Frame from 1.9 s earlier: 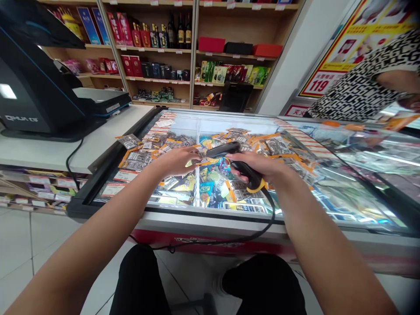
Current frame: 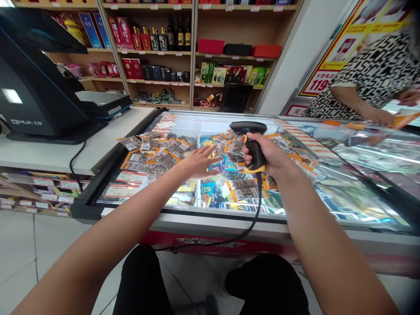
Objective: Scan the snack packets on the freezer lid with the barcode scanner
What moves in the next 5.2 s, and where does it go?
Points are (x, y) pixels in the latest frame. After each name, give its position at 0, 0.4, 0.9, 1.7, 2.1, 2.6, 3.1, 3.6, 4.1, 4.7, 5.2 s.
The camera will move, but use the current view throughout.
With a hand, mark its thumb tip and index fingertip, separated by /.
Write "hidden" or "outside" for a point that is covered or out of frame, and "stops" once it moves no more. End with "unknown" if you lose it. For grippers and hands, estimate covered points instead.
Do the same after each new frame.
black and yellow barcode scanner: (253, 144) (250, 149) (234, 160) (244, 162) (248, 152) (249, 150) (246, 158) (243, 161) (254, 145) stops
orange-edged snack packet: hidden (218, 164) (214, 165) (203, 160) (185, 144) (170, 142) stops
orange-edged snack packet: hidden hidden hidden (229, 177) (229, 177) (221, 175) (198, 160) (200, 155) (185, 141) stops
left hand: (221, 173)/(222, 158) (204, 161)/(202, 161) (205, 169)/(211, 166) (205, 166)/(206, 157) (199, 166)/(207, 154) (216, 185)/(219, 170) (204, 167)/(202, 152) (198, 162)/(198, 150) (229, 202)/(249, 196) (235, 196)/(240, 193) (238, 197)/(247, 191)
right hand: (244, 135)/(244, 140) (239, 140)/(243, 146) (221, 156)/(218, 156) (229, 157)/(239, 165) (237, 143)/(240, 151) (239, 141)/(242, 148) (232, 150)/(241, 159) (229, 152)/(239, 161) (245, 134)/(247, 142) stops

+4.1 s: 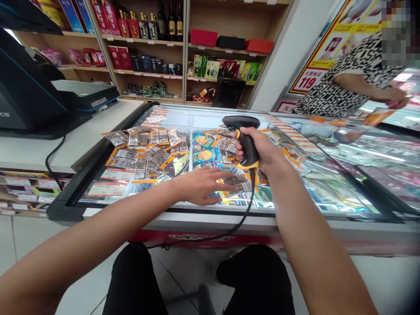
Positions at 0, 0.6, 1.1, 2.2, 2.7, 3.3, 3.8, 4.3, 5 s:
black and yellow barcode scanner: (245, 140) (245, 141) (246, 139) (239, 158) (241, 157) (245, 149) (236, 149) (239, 155) (245, 147)
orange-edged snack packet: (236, 182) (236, 183) (237, 182) (204, 157) (205, 154) (187, 145) hidden hidden hidden
orange-edged snack packet: hidden hidden hidden hidden hidden hidden (213, 152) (207, 162) (205, 161)
left hand: (220, 198)/(239, 191) (226, 192)/(231, 189) (229, 192)/(238, 186) (200, 162)/(202, 154) (201, 160)/(200, 153) (193, 155)/(193, 149) (205, 162)/(211, 148) (207, 174)/(205, 150) (205, 174)/(207, 153)
right hand: (237, 129)/(238, 137) (237, 130)/(237, 136) (237, 128)/(238, 135) (225, 151)/(230, 161) (226, 149)/(232, 159) (231, 142)/(236, 151) (224, 143)/(230, 147) (224, 144)/(231, 154) (235, 137)/(238, 146)

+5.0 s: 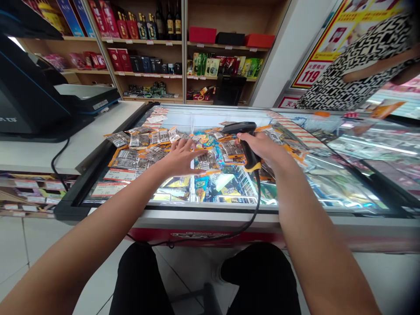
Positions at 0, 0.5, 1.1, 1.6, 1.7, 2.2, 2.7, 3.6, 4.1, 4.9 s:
black and yellow barcode scanner: (245, 144) (232, 148) (240, 155) (241, 155) (240, 153) (244, 150) (244, 153) (246, 151) (248, 152) (250, 155)
orange-edged snack packet: (205, 159) (186, 145) hidden hidden hidden hidden hidden hidden hidden hidden
orange-edged snack packet: (230, 149) (230, 149) (205, 154) (203, 155) (201, 153) (191, 150) (191, 150) (191, 150) hidden hidden
orange-edged snack packet: hidden hidden (224, 160) (224, 160) (224, 160) (225, 156) (223, 159) (220, 155) (201, 146) (194, 148)
left hand: (206, 172)/(208, 151) (197, 168)/(209, 152) (201, 166)/(204, 156) (201, 165)/(202, 155) (199, 162)/(201, 154) (220, 190)/(228, 170) (222, 193)/(230, 172) (222, 190)/(227, 168) (218, 174)/(209, 160) (222, 194)/(229, 173)
right hand: (235, 134)/(238, 143) (222, 138)/(220, 144) (224, 149)/(232, 159) (226, 148)/(232, 159) (227, 145)/(233, 155) (230, 141)/(238, 150) (229, 146)/(237, 157) (232, 143)/(238, 154) unknown

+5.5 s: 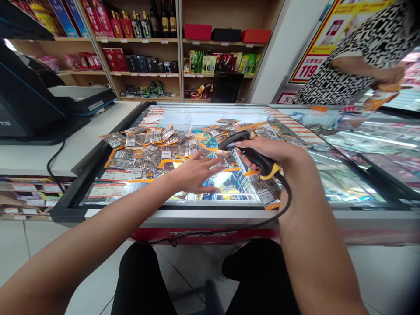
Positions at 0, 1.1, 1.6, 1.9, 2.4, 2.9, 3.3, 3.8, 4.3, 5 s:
black and yellow barcode scanner: (247, 151) (252, 150) (248, 141) (251, 136) (252, 134) (251, 134) (244, 147) (249, 137) stops
orange-edged snack packet: (223, 160) (224, 159) (224, 168) (215, 158) (198, 143) (184, 139) (184, 139) (184, 139) hidden hidden
orange-edged snack packet: hidden hidden hidden hidden (218, 133) (215, 137) (221, 151) (215, 148) (200, 153) hidden
left hand: (220, 192)/(226, 170) (220, 191)/(230, 171) (221, 182)/(226, 171) (214, 170)/(218, 167) (209, 151)/(206, 142) (225, 164)/(218, 150) (229, 187)/(220, 169) (225, 181)/(216, 162) (189, 163)/(185, 158) (191, 154)/(197, 149)
right hand: (233, 145)/(240, 155) (237, 143)/(245, 155) (235, 135)/(242, 143) (241, 127)/(245, 134) (245, 126)/(246, 134) (243, 125)/(243, 134) (233, 138)/(237, 147) (241, 129)/(242, 138) (245, 124)/(246, 131) (243, 125)/(243, 132)

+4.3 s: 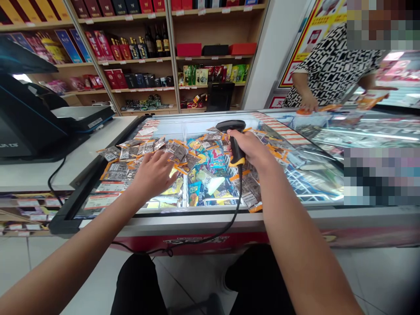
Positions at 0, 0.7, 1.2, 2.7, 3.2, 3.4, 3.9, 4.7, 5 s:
black and yellow barcode scanner: (234, 141) (232, 142) (232, 142) (216, 152) (221, 155) (228, 144) (233, 137) (225, 152) (227, 149)
orange-edged snack packet: (209, 140) (209, 140) (207, 143) (196, 159) (196, 159) (190, 159) hidden hidden hidden
orange-edged snack packet: hidden hidden hidden hidden hidden hidden (208, 144) (207, 159) (206, 158)
left hand: (177, 172)/(175, 167) (181, 163)/(187, 158) (220, 161)/(216, 146) (218, 188)/(207, 172) (219, 187)/(207, 172) (211, 178)/(197, 165) (217, 168)/(201, 154) (228, 191)/(217, 162) (227, 188)/(214, 160)
right hand: (227, 132)/(228, 139) (225, 133)/(226, 140) (223, 134)/(225, 141) (208, 144)/(212, 154) (211, 147)/(216, 156) (221, 135)/(221, 145) (228, 127)/(226, 135) (215, 146)/(222, 155) (218, 140)/(222, 150)

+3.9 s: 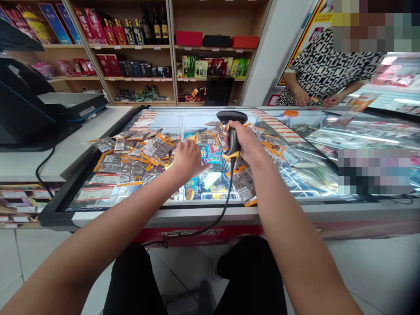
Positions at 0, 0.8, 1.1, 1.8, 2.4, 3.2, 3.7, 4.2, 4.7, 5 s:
black and yellow barcode scanner: (232, 132) (225, 147) (226, 144) (246, 124) (228, 143) (227, 140) (255, 124) (255, 123) (252, 122) (237, 130)
orange-edged snack packet: (207, 138) (206, 153) (204, 152) (182, 142) (182, 142) (182, 142) hidden hidden hidden hidden
orange-edged snack packet: (245, 186) (245, 186) (245, 186) (243, 184) (204, 155) (193, 155) hidden hidden hidden hidden
orange-edged snack packet: hidden (213, 124) (213, 124) (213, 124) (213, 124) (216, 125) (217, 125) (223, 138) (218, 148) (211, 160)
left hand: (216, 163)/(199, 148) (225, 186)/(215, 156) (224, 183)/(213, 155) (233, 203)/(248, 192) (208, 166)/(213, 156) (215, 172)/(204, 158) (217, 134)/(214, 118) (230, 143)/(228, 135) (214, 155)/(218, 147) (201, 157)/(207, 159)
right hand: (228, 121)/(226, 129) (215, 140)/(221, 149) (218, 134)/(221, 145) (237, 107)/(233, 123) (219, 135)/(221, 144) (221, 132)/(221, 140) (258, 105)/(251, 118) (257, 103)/(250, 116) (250, 106)/(248, 119) (230, 117)/(232, 129)

